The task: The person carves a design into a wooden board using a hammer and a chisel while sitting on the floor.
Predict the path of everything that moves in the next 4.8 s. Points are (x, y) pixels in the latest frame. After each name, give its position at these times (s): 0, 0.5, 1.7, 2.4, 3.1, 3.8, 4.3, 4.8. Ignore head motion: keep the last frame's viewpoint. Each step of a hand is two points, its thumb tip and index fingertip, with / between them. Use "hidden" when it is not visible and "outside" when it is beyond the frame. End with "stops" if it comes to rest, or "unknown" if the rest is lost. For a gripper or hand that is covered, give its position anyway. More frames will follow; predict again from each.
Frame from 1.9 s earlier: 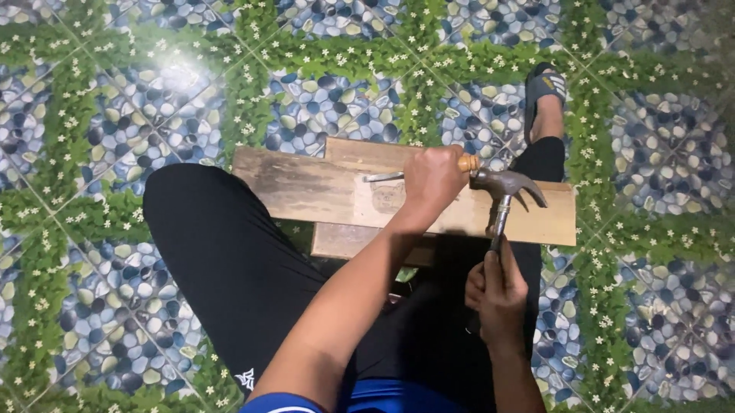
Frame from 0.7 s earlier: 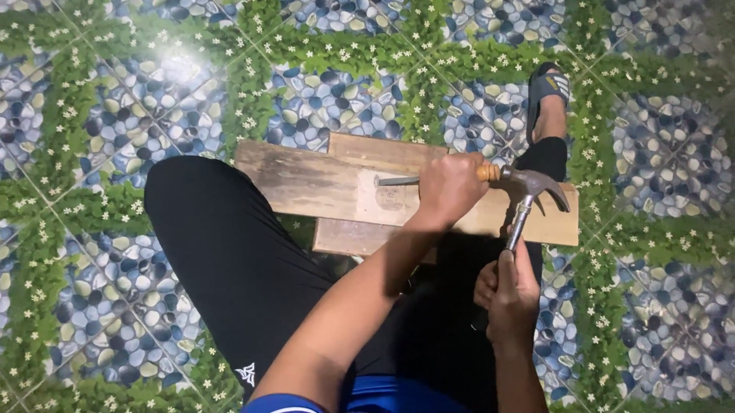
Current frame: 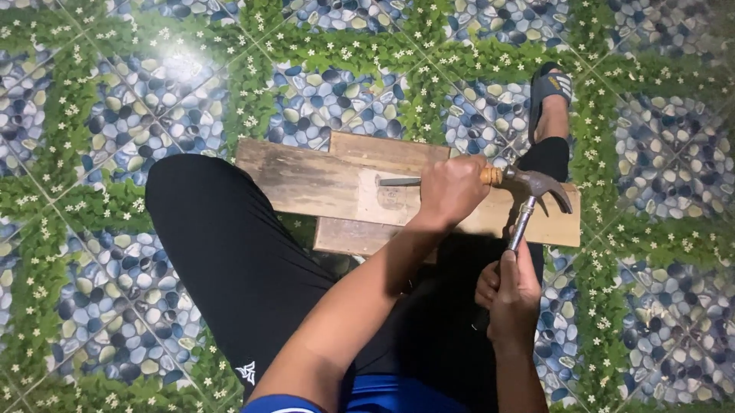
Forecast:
claw hammer with black grip: (525, 213) (523, 212) (523, 216) (516, 212) (516, 212) (505, 212) (503, 210) (510, 211)
wooden-handled chisel: (440, 179) (433, 178) (436, 175) (431, 175) (424, 174) (421, 172) stops
left hand: (484, 181)/(485, 171) (465, 179)/(471, 173) (473, 168)/(470, 175) (466, 162)/(466, 168) (451, 169)/(459, 172) (440, 168)/(454, 175) stops
right hand: (507, 253)/(511, 222) (505, 252)/(509, 223) (505, 260)/(510, 226) (498, 256)/(505, 226) (499, 252)/(504, 223) (491, 255)/(489, 228) (491, 253)/(488, 226) (494, 252)/(491, 232)

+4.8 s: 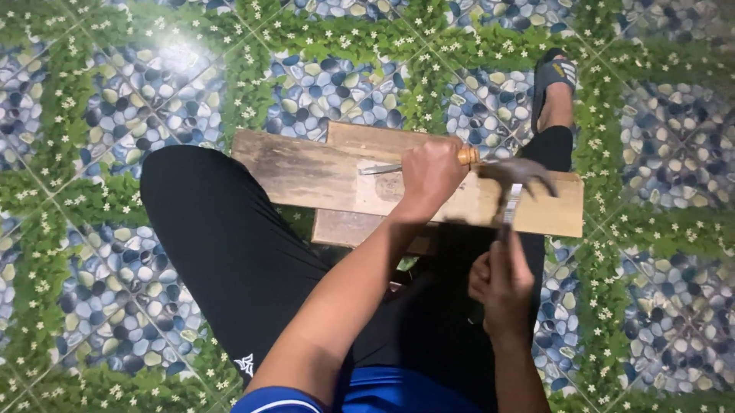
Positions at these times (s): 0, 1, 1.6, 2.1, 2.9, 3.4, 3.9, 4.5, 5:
wooden-handled chisel: (418, 163) (435, 167) (426, 164) (422, 163) (418, 161) (430, 162) (428, 162) (422, 161) (420, 162)
left hand: (440, 155)/(454, 164) (468, 166)/(477, 160) (454, 154)/(465, 156) (447, 155)/(459, 159) (438, 158)/(453, 165) (455, 155)/(470, 154) (450, 162)/(462, 163) (441, 156)/(456, 162) (445, 159)/(454, 164)
right hand: (495, 244)/(491, 223) (502, 243)/(505, 214) stops

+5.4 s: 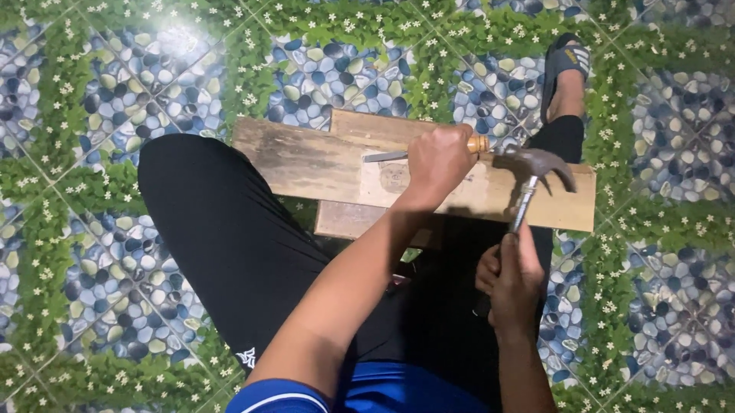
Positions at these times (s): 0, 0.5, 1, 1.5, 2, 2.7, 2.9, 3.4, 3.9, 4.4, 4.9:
left hand: (473, 151)/(462, 147) (486, 153)/(476, 151) (475, 152)/(468, 150) (474, 155)/(465, 149) (473, 150)/(463, 147) (486, 151)/(475, 148) (486, 148)/(472, 148) (485, 144)/(474, 147) stops

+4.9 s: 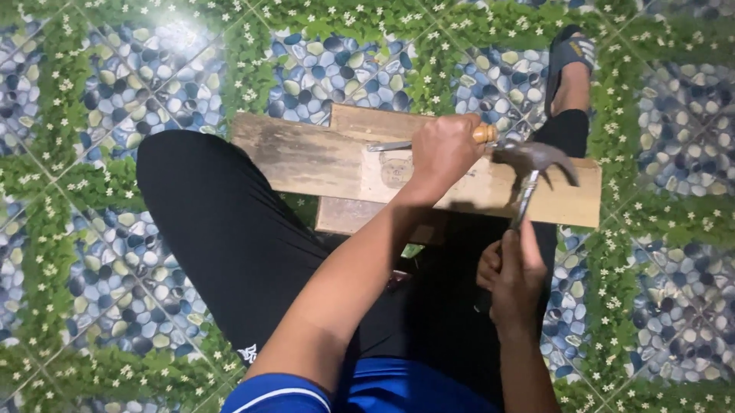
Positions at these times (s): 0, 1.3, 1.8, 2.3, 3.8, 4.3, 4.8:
claw hammer with black grip: (528, 188) (529, 188) (513, 187) (529, 188) (533, 187) (526, 185) (519, 186)
right hand: (513, 230)/(519, 202) (513, 230)/(516, 203) (499, 230)/(500, 205) (513, 230)/(519, 199) (515, 226)/(524, 199) (512, 229)/(520, 199) (505, 227)/(512, 199)

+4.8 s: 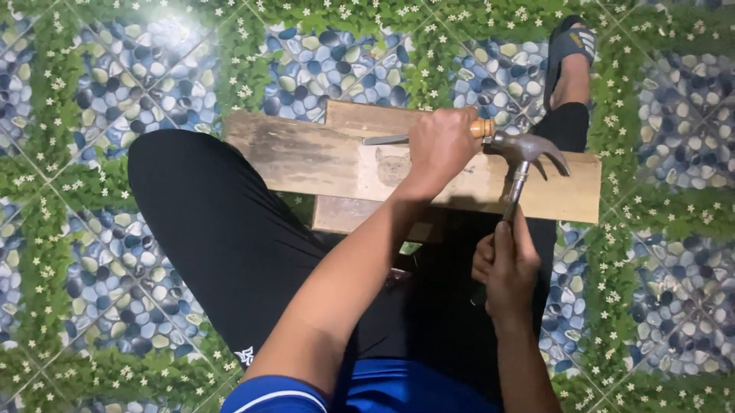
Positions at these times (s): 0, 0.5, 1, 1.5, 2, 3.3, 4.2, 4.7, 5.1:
claw hammer with black grip: (518, 181) (518, 179) (552, 191) (543, 220) (523, 302) (533, 317) (293, 296) (248, 294) (371, 278)
wooden-handled chisel: (428, 134) (427, 134) (450, 199) (437, 294) (431, 307) (461, 289) (303, 327) (257, 325) (372, 316)
left hand: (478, 134)/(467, 133) (478, 131)/(468, 133) (503, 206)/(497, 204) (487, 295)/(475, 293) (447, 280)/(420, 310) (503, 302)/(478, 274) (342, 263)/(349, 255) (293, 249)/(304, 252) (403, 293)/(403, 273)
right hand: (505, 223)/(511, 194) (507, 221)/(511, 193) (534, 226)/(540, 201) (528, 265)/(527, 230) (517, 357)/(529, 321) (524, 369)/(542, 341) (388, 196)/(375, 206) (402, 261)/(387, 264) (390, 335)/(378, 297)

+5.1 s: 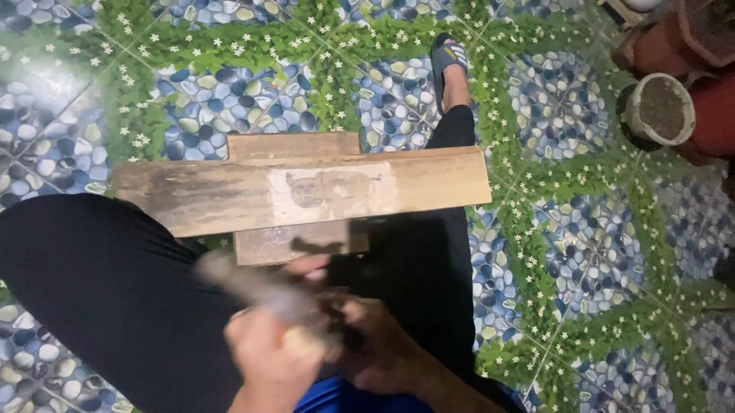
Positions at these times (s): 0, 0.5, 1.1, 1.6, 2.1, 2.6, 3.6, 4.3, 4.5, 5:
claw hammer with black grip: (293, 304) (487, 245) (532, 229) (541, 220) (555, 244) (534, 241) (523, 228) stops
wooden-handled chisel: (299, 341) (381, 264) (448, 224) (439, 211) (444, 198) (443, 195) (436, 192) (441, 188) stops
left hand: (325, 310)/(322, 290) (438, 254)/(418, 268) (488, 228)/(484, 235) (482, 228)/(472, 223) (492, 212)/(479, 203) (481, 196)/(475, 202) (485, 184)/(467, 191) (489, 186)/(474, 190) (492, 179)/(472, 192) (488, 168)/(470, 187)
right hand: (324, 355)/(307, 320) (471, 278)/(458, 274) (502, 251)/(497, 257) (530, 245)/(508, 239) (547, 271)/(526, 261) (527, 267)/(506, 258) (518, 254)/(498, 245) stops

